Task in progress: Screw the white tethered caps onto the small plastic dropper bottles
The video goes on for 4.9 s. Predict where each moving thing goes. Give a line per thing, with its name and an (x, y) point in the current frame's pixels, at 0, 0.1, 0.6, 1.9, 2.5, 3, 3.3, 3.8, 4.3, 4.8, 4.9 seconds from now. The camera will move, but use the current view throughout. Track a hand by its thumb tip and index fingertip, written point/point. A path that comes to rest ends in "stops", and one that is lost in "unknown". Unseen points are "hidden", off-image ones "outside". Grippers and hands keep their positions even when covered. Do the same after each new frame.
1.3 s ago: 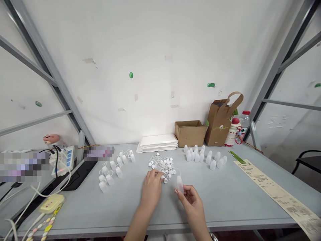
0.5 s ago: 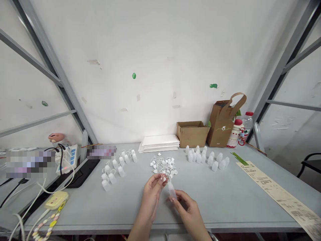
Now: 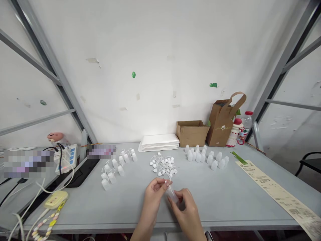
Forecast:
white dropper cap: (167, 182) (167, 183) (167, 183) (169, 188) (168, 189) (170, 185) (169, 184) (167, 186) (170, 185) (164, 192) (163, 192)
left hand: (170, 181)/(167, 183) (170, 181)/(167, 183) (167, 180)/(167, 181) (171, 188)/(171, 186) (171, 194)/(172, 189) (165, 189)/(169, 187) (164, 188)/(166, 197) (166, 192)/(166, 200) (164, 188)/(165, 193) (158, 180)/(158, 178) (159, 180)/(159, 178)
right hand: (172, 197)/(172, 200) (172, 197)/(172, 200) (172, 192)/(170, 193) (175, 197)/(174, 209) (174, 197)/(172, 209) (171, 197)/(171, 198) (171, 196)/(172, 198) (171, 197)/(172, 200) (172, 195)/(174, 199) (169, 201)/(171, 206) (170, 202)/(171, 206)

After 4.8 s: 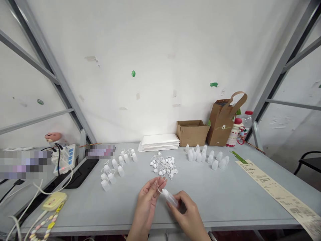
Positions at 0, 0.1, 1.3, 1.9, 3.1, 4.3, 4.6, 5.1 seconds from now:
small translucent dropper bottle: (171, 199) (171, 199) (170, 198) (169, 199) hidden (140, 152) stops
white dropper cap: (165, 192) (164, 192) (164, 191) (164, 191) hidden (139, 149) stops
small translucent dropper bottle: hidden hidden hidden hidden hidden (187, 166) (185, 185) (183, 183)
left hand: (159, 181)/(158, 178) (160, 181)/(160, 179) (159, 181)/(165, 182) (162, 183)/(164, 185) (142, 191)/(145, 182) (149, 187)/(151, 180) (164, 171)/(166, 169) unknown
right hand: (170, 202)/(172, 206) (171, 202)/(172, 206) (170, 201)/(171, 205) (168, 204)/(166, 199) unknown

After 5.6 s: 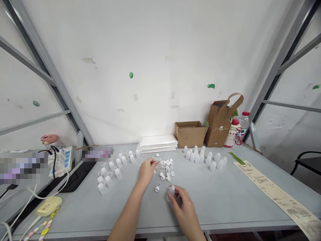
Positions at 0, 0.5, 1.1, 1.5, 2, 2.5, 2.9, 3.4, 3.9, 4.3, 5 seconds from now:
thin white cap tether: hidden (154, 161) (164, 177) (167, 182) (170, 183) (168, 184) (169, 184) (170, 183) (169, 184) (168, 187) (163, 180)
right hand: (170, 194)/(168, 190) (172, 194)/(170, 189) (168, 198)/(166, 195) (169, 197)/(167, 194) (170, 195)/(172, 200) (170, 195)/(173, 202) (170, 194)/(174, 202) (169, 197)/(173, 201) (169, 199)/(173, 203) (168, 202)/(173, 205) (169, 198)/(166, 192)

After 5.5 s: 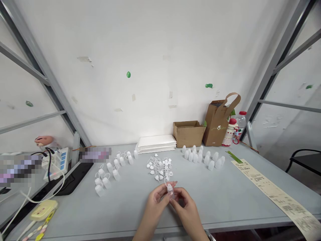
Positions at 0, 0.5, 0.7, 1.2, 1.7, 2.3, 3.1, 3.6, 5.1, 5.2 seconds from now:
white dropper cap: hidden hidden hidden hidden hidden (157, 177) (154, 180) (159, 181) (161, 188) (161, 188)
left hand: (173, 192)/(175, 183) (171, 191)/(175, 183) (168, 191)/(173, 183) (168, 192)/(174, 185) (167, 191)/(173, 186) (171, 186)/(175, 187) (156, 181)/(160, 179) (159, 180)/(157, 173) (163, 187)/(156, 174) (162, 186)/(156, 174)
right hand: (170, 197)/(170, 192) (171, 197)/(173, 197) (169, 197)/(173, 199) (168, 198)/(173, 200) (168, 199)/(173, 201) (169, 198)/(172, 199) (172, 193)/(175, 196) (171, 193)/(173, 194) (169, 198)/(168, 197) (169, 198)/(168, 197)

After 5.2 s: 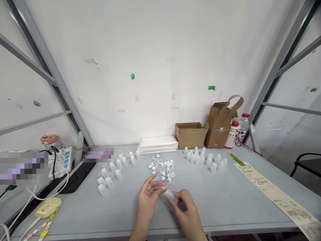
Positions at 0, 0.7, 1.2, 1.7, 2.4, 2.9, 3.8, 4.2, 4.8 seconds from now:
small translucent dropper bottle: (172, 196) (172, 196) (171, 195) (171, 194) (171, 194) (174, 193) (170, 197) (170, 195) (167, 202)
thin white cap tether: (170, 184) (172, 187) (164, 198) (169, 200) (165, 198) (166, 195) (164, 202) (167, 199) (164, 188)
white dropper cap: (164, 188) (166, 191) (166, 188) (166, 187) (165, 188) (166, 188) (164, 192) (163, 189) (161, 198)
left hand: (165, 186)/(158, 174) (165, 185)/(160, 178) (167, 186)/(166, 185) (164, 184)/(165, 184) (166, 185)/(166, 185) (166, 194)/(165, 198) (166, 190)/(168, 193) (164, 187)/(167, 187) (164, 184)/(166, 181)
right hand: (170, 199)/(170, 198) (172, 199)/(172, 199) (173, 195)/(170, 203) (174, 193)/(172, 201) (172, 195)/(170, 196) (174, 196)/(173, 193) (172, 197)/(169, 205) (171, 197)/(170, 199) (171, 197)/(171, 212)

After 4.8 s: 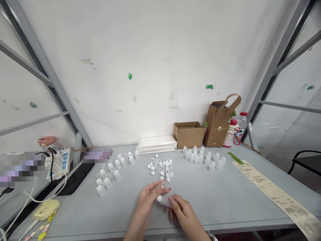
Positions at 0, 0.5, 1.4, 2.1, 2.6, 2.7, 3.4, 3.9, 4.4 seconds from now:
thin white cap tether: (162, 188) (153, 186) (156, 191) stops
left hand: (163, 184)/(165, 181) (151, 180)/(154, 177) (157, 183)/(163, 185) (157, 183)/(164, 188) (159, 186)/(165, 190) (160, 186)/(166, 189) (156, 181)/(165, 188) stops

